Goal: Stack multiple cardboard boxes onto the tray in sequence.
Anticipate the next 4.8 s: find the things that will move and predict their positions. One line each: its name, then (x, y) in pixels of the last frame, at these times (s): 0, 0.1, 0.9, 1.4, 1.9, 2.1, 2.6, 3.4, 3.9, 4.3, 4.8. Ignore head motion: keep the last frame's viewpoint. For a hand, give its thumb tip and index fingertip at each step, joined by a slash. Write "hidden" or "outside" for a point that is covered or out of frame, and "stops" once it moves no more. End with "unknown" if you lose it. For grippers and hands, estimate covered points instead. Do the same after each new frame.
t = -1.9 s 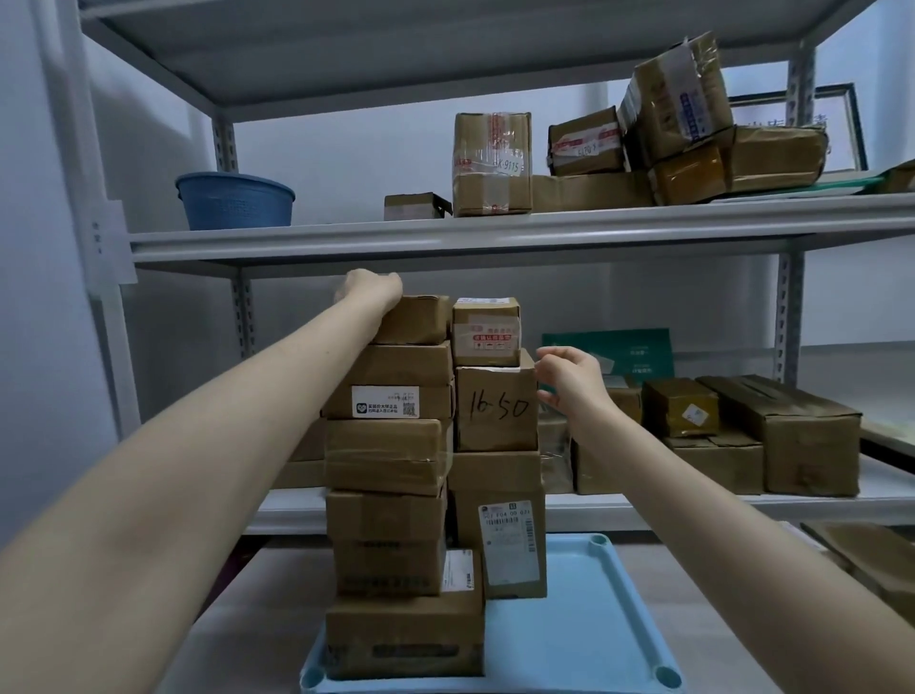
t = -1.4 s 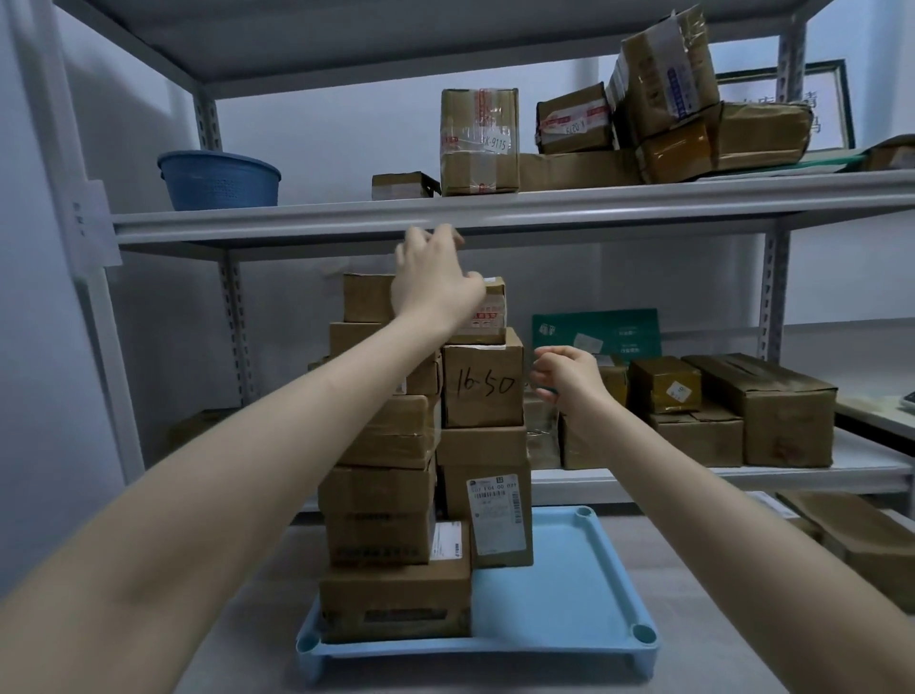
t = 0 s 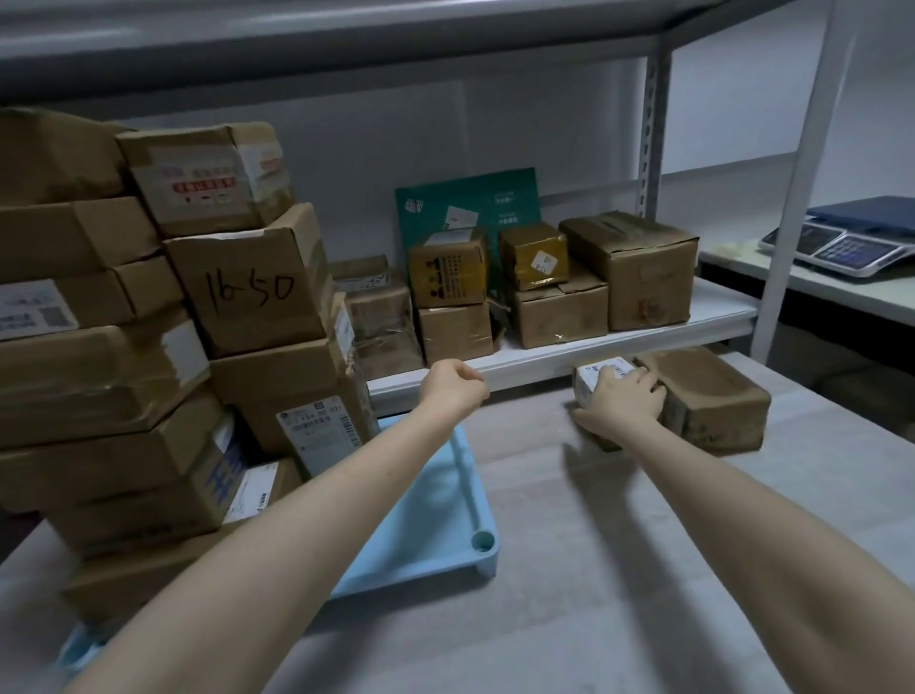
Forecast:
small box with red-and-white tape: (608, 393) (604, 394) (472, 412) (376, 460) (359, 493) (359, 487) (338, 416) (277, 277) (255, 414) (327, 505) (332, 504)
left hand: (481, 391)/(485, 385) (475, 393)/(479, 388) (424, 424)/(419, 415) (342, 447)/(343, 451) (340, 476)/(316, 450) (364, 510)/(313, 415) (329, 462)/(319, 347) (231, 273)/(178, 215) (281, 497)/(202, 314) (258, 500)/(240, 399) (270, 489)/(289, 438)
right hand: (571, 406)/(611, 378) (574, 411)/(607, 376) (494, 392)/(495, 383) (436, 424)/(390, 456) (432, 474)/(436, 480) (432, 450)/(427, 493) (374, 381)/(385, 449) (346, 245)/(311, 283) (268, 396)/(317, 417) (360, 538)/(359, 460) (346, 534)/(363, 478)

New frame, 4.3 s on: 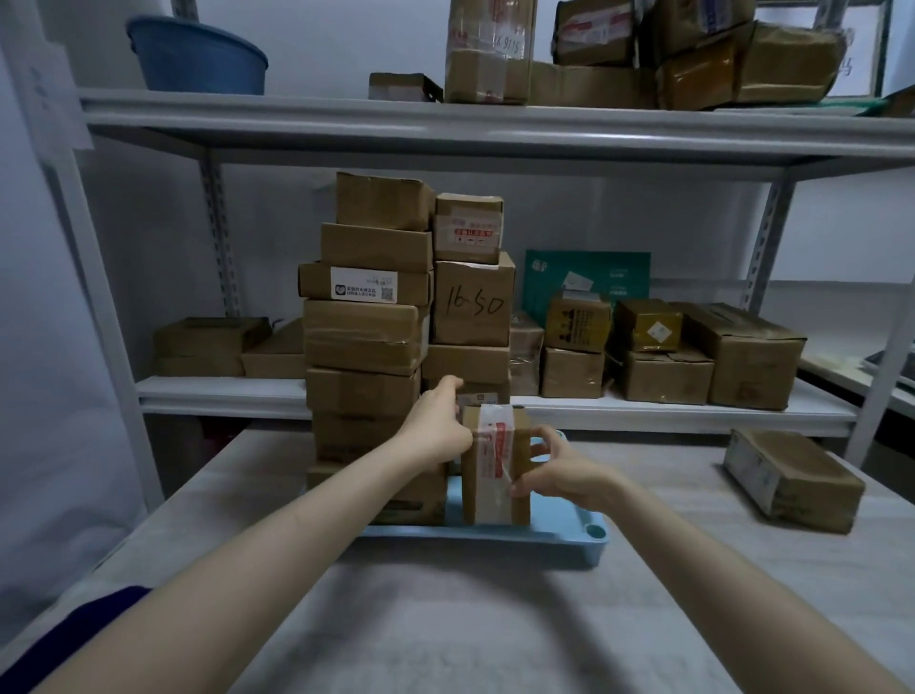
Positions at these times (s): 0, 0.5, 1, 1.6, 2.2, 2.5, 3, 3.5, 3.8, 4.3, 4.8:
small box with red-and-white tape: (496, 464) (484, 470) (489, 498) stops
YAMALISA box with white shipping label: (793, 479) (793, 479) (793, 479) (795, 468) (765, 464) (710, 428) (622, 412) (572, 434) (571, 425) (559, 436) (499, 431)
left hand: (469, 441)/(461, 373) (466, 439)/(478, 409) (548, 438)/(564, 420) (676, 458)/(672, 441) (666, 461)/(659, 446) (635, 452)/(618, 435) (611, 427)/(603, 434) (602, 422)/(527, 398) (541, 383)/(538, 395) (517, 400)/(486, 373) (502, 400)/(455, 375)
right hand: (516, 494)/(515, 442) (487, 499)/(501, 461) (570, 459)/(579, 450) (761, 476)/(881, 482) (741, 474)/(838, 481) (721, 443)/(757, 438) (680, 423)/(624, 445) (604, 422)/(600, 420) (579, 425)/(637, 403) (603, 425)/(559, 429) (541, 444)/(529, 437)

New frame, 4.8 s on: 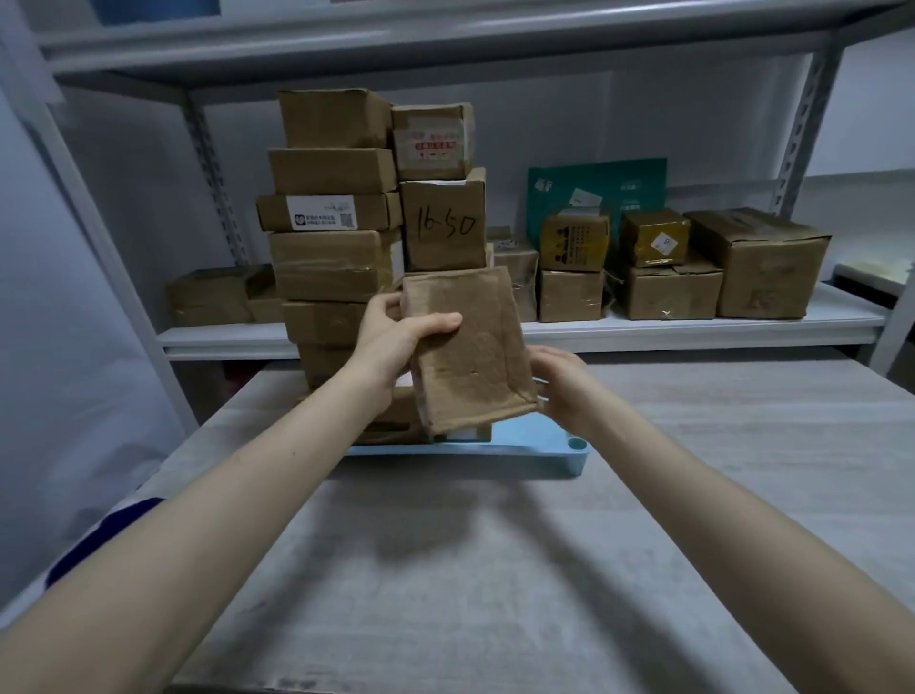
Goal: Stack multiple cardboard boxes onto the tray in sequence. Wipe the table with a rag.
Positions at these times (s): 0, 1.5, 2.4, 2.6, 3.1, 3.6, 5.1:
YAMALISA box with white shipping label: (469, 351) (470, 315) (457, 332) stops
purple rag: (100, 537) (100, 537) (100, 537) (100, 537) (100, 537) (110, 590) (639, 490)
left hand: (458, 316)/(419, 297) (479, 345)/(517, 292) (458, 339)/(471, 318) (454, 342)/(468, 312) (402, 372)/(416, 345) (213, 571)/(188, 538) (586, 431)/(602, 425)
right hand: (510, 360)/(500, 355) (530, 309)/(507, 318) (511, 344)/(504, 347) (523, 338)/(518, 343) (489, 431)/(494, 442) (326, 537)/(323, 538) (603, 518)/(592, 481)

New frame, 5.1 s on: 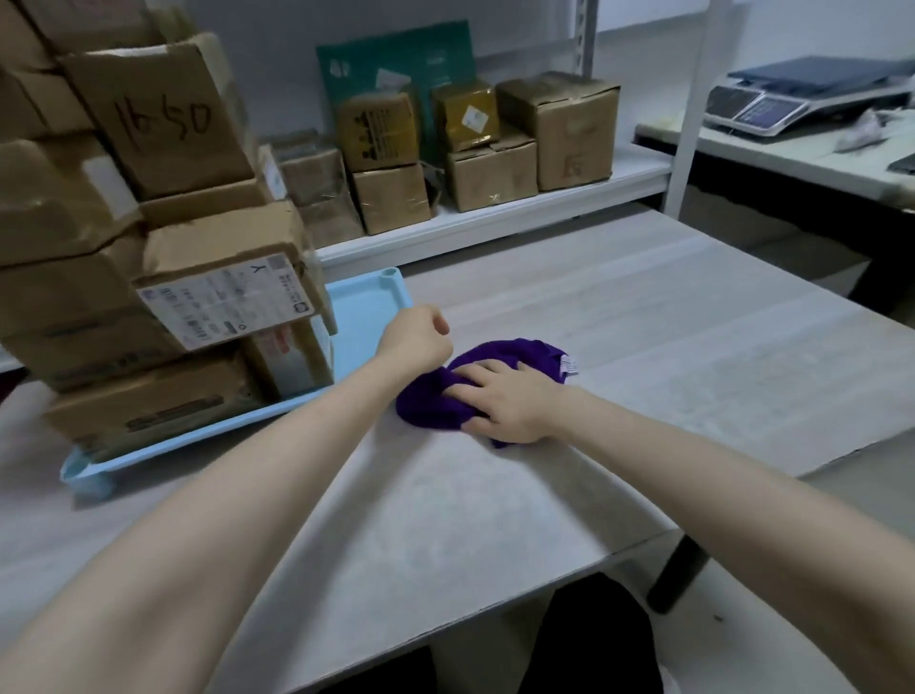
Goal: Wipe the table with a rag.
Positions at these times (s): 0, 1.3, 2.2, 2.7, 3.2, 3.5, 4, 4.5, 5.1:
small box with red-and-white tape: (290, 358) (256, 362) (192, 371) (191, 370) (198, 375) stops
YAMALISA box with white shipping label: (229, 276) (189, 280) (112, 290) (110, 293) (127, 309) stops
purple rag: (486, 384) (509, 357) (509, 357) (509, 357) (503, 362) (493, 352) (440, 294) (525, 280) (534, 270)
light blue plastic tray: (336, 351) (302, 354) (244, 361) stops
left hand: (428, 340)/(444, 329) (157, 435)/(105, 451) (89, 423)/(80, 426) (91, 422)/(85, 425) (287, 378)/(285, 375) (328, 336)/(338, 328) (326, 311)/(332, 296) (378, 305)/(385, 293) (462, 278)/(457, 269)
right hand: (462, 420)/(448, 388) (388, 339)/(387, 336) (323, 353)/(317, 346) (306, 344)/(315, 352) (426, 407)/(439, 362) (472, 346)/(432, 322) (388, 290)/(395, 282) (498, 269)/(509, 259) (524, 257)/(514, 251)

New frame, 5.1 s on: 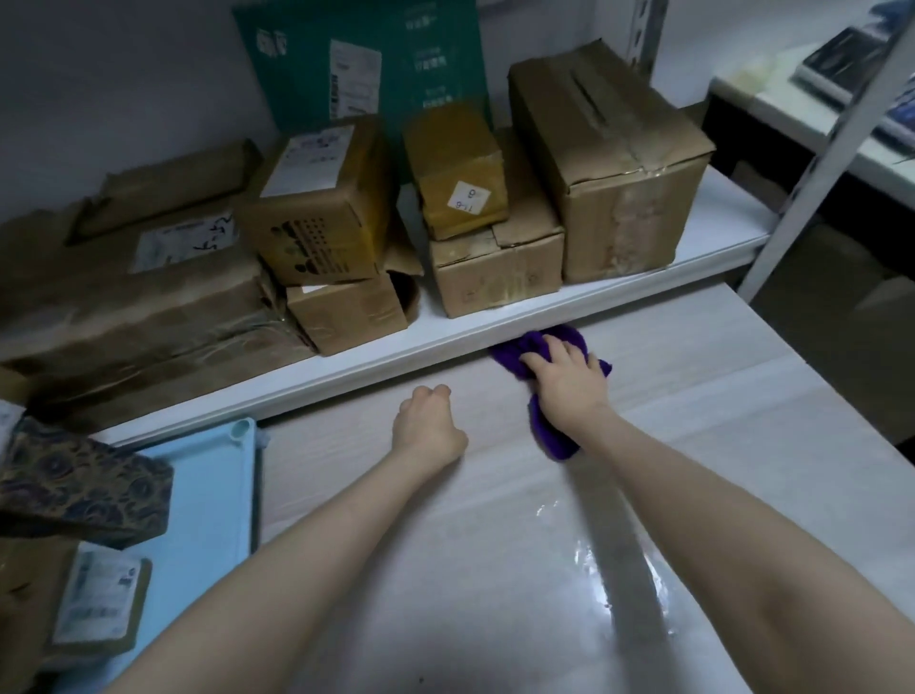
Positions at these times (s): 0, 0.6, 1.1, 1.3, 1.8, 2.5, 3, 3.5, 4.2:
purple rag: (550, 384) (587, 364) (716, 347) (721, 392) (619, 427) (494, 546) (493, 600) (801, 563) outside
left hand: (449, 431)/(445, 402) (514, 418)/(515, 402) (507, 425)/(509, 409) (485, 454)/(489, 432) (427, 524)/(424, 493) (355, 557)/(372, 537) (444, 529)/(446, 483) (520, 558)/(519, 527) (617, 636)/(608, 575)
right hand: (537, 376)/(525, 357) (551, 362)/(529, 339) (698, 347)/(698, 316) (700, 394)/(690, 366) (624, 484)/(601, 434) (491, 593)/(462, 556) (498, 679)/(471, 653) (775, 620)/(748, 565) outside

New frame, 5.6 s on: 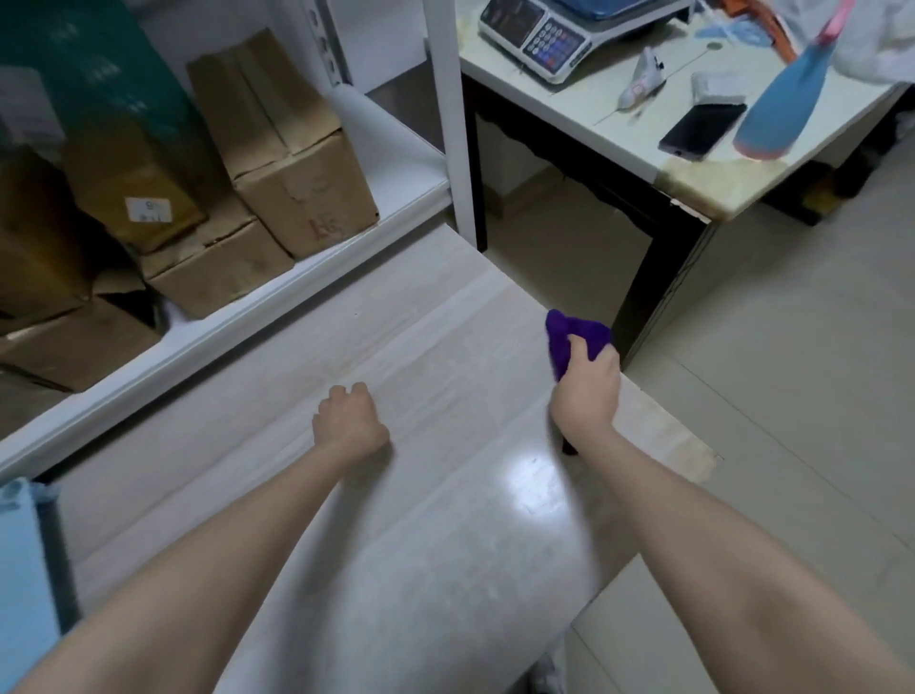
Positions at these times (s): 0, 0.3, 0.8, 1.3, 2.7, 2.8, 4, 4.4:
purple rag: (578, 355) (374, 385) (392, 282) (471, 287) (477, 518) (443, 596) (105, 666) outside
left hand: (370, 430)/(362, 405) (330, 424)/(298, 404) (300, 421)/(288, 406) (299, 420)/(293, 409) (258, 693)/(253, 652) outside/(257, 659) outside outside
right hand: (565, 373)/(569, 337) (365, 398)/(346, 373) (384, 296)/(382, 278) (483, 297)/(477, 275) (514, 538)/(479, 508) (472, 598)/(445, 583) outside/(97, 668) outside

